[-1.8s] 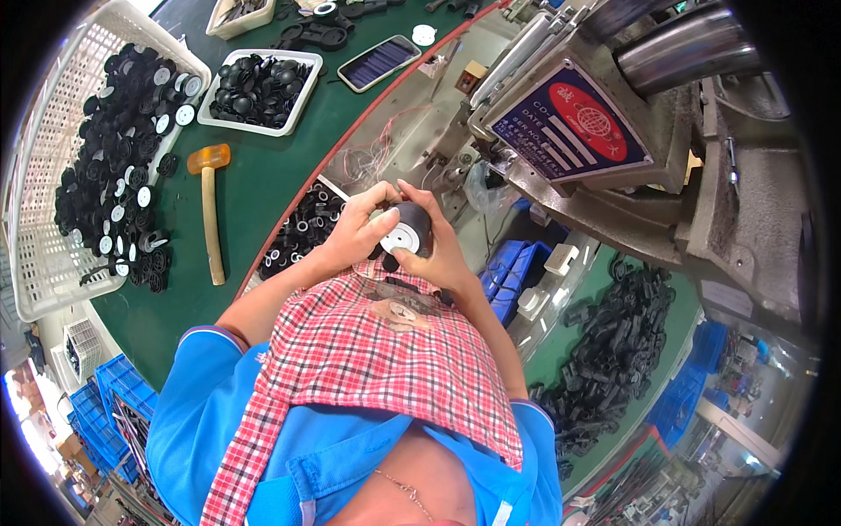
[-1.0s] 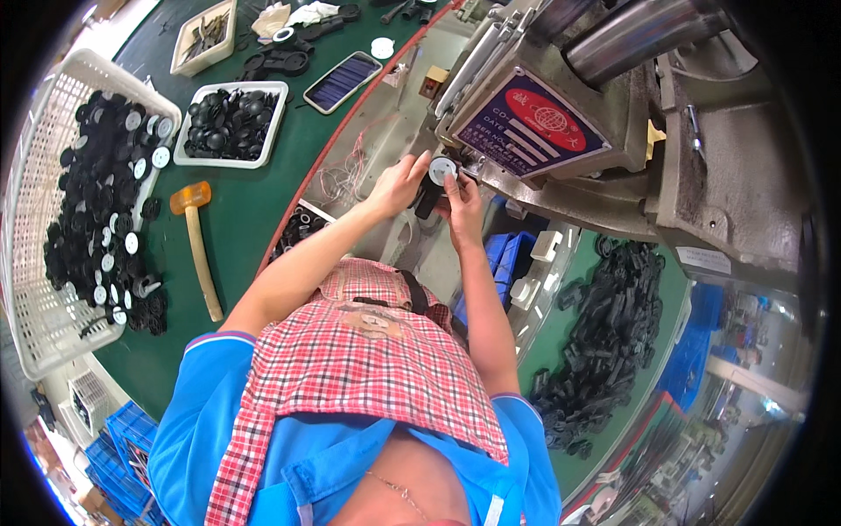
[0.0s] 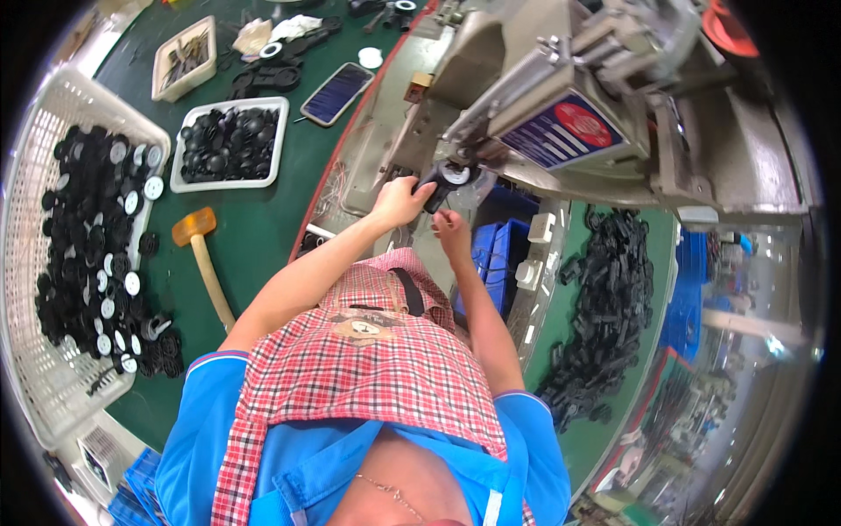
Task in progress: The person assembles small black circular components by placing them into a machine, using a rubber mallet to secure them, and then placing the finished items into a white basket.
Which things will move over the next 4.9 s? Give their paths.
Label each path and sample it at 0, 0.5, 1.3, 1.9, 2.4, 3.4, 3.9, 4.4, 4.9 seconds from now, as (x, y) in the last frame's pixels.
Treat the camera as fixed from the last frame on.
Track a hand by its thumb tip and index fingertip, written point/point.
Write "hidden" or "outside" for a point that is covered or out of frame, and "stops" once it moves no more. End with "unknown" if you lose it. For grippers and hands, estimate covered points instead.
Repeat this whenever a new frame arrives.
rubber mallet with orange head and wooden handle: (204, 259) (204, 259) (204, 259) (204, 259) (204, 259) (227, 275) (204, 247) (205, 246) (207, 260)
black plastic joint housing with white disc: (445, 180) (264, 246) (261, 252) (261, 252) (262, 244) (259, 244) (314, 273) hidden hidden
small black round cap: hidden hidden (202, 162) (263, 245) (262, 242) (262, 236) (318, 260) hidden hidden
left hand: (436, 185)/(420, 196) (257, 252)/(250, 248) (210, 162)/(202, 161) (259, 245)/(254, 245) (258, 240)/(244, 241) (251, 287)/(242, 292) (216, 261)/(204, 265) (228, 244)/(204, 238) (389, 253)/(383, 235)
right hand: (439, 213)/(439, 212) (463, 177)/(467, 174) (461, 171)/(455, 172) (424, 220)/(430, 212) (271, 258)/(260, 226) (269, 252)/(257, 220) (322, 278)/(320, 260) (455, 256)/(460, 246) (556, 326)/(566, 317)

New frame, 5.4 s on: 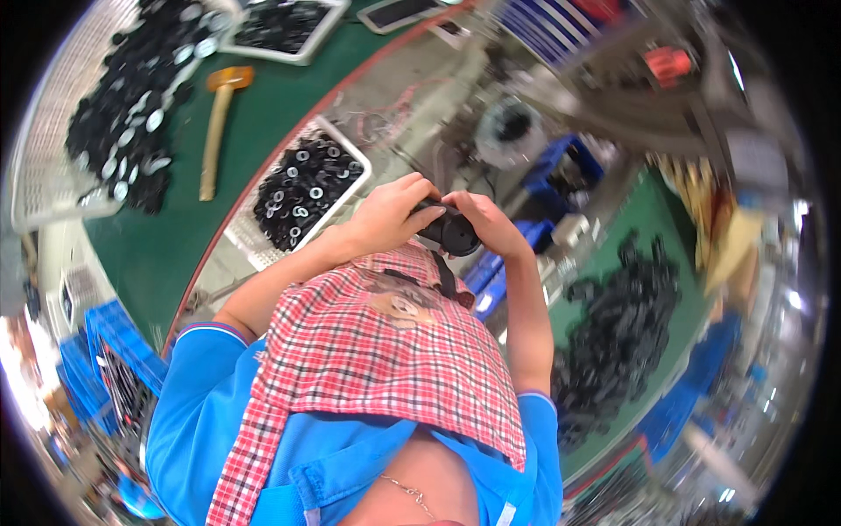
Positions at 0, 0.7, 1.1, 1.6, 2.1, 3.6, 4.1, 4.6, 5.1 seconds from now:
black plastic joint housing: (447, 229) (386, 166) (405, 145) (432, 144) (493, 133) (505, 135) (311, 111) (283, 132) (283, 132)
white round disc: hidden hidden (374, 131) (415, 140) (510, 124) (517, 129) (318, 97) (287, 118) (287, 118)
left hand: (432, 211)/(432, 195) (166, 160)/(157, 146) (368, 128)/(379, 113) (413, 137)/(413, 116) (502, 118)/(482, 114) (489, 129)/(472, 132) (300, 119)/(299, 111) (296, 21)/(285, 18) (272, 26)/(272, 22)
right hand: (457, 201)/(438, 200) (380, 153)/(364, 123) (392, 164)/(408, 98) (411, 170)/(459, 96) (516, 134)/(515, 124) (528, 160)/(512, 159) (524, 153)/(529, 152) (525, 149)/(535, 152) (527, 133)/(525, 134)

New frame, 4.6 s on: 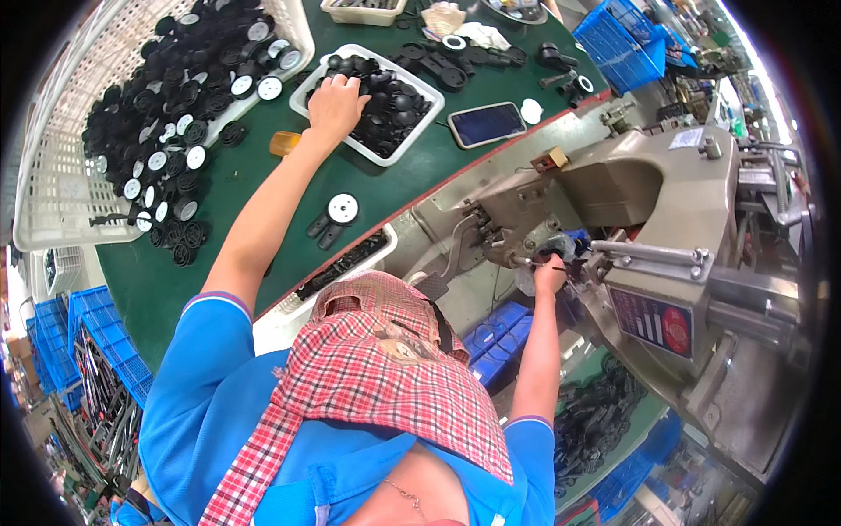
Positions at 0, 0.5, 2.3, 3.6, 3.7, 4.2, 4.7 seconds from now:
rubber mallet with orange head and wooden handle: (282, 158) (282, 158) (282, 158) (277, 181) (284, 170) (284, 206) (284, 206)
black plastic joint housing: (335, 218) (335, 218) (331, 205) (357, 262) (371, 275) hidden hidden
white round disc: (343, 208) (343, 208) (335, 201) (365, 251) (382, 265) hidden hidden
small black round cap: hidden (336, 96) (335, 199) (365, 250) (381, 265) hidden hidden
left hand: (365, 97)/(354, 90) (342, 99)/(341, 92) (307, 179)/(283, 168) (280, 194)/(269, 188) (281, 188)/(270, 189) (359, 225)/(352, 201) (437, 330)/(444, 313)
right hand: (537, 254)/(545, 258) (546, 259)/(543, 258) (332, 221)/(345, 187) (365, 271)/(369, 242) (372, 278)/(379, 266) (530, 370)/(542, 363) (546, 419)/(560, 402)

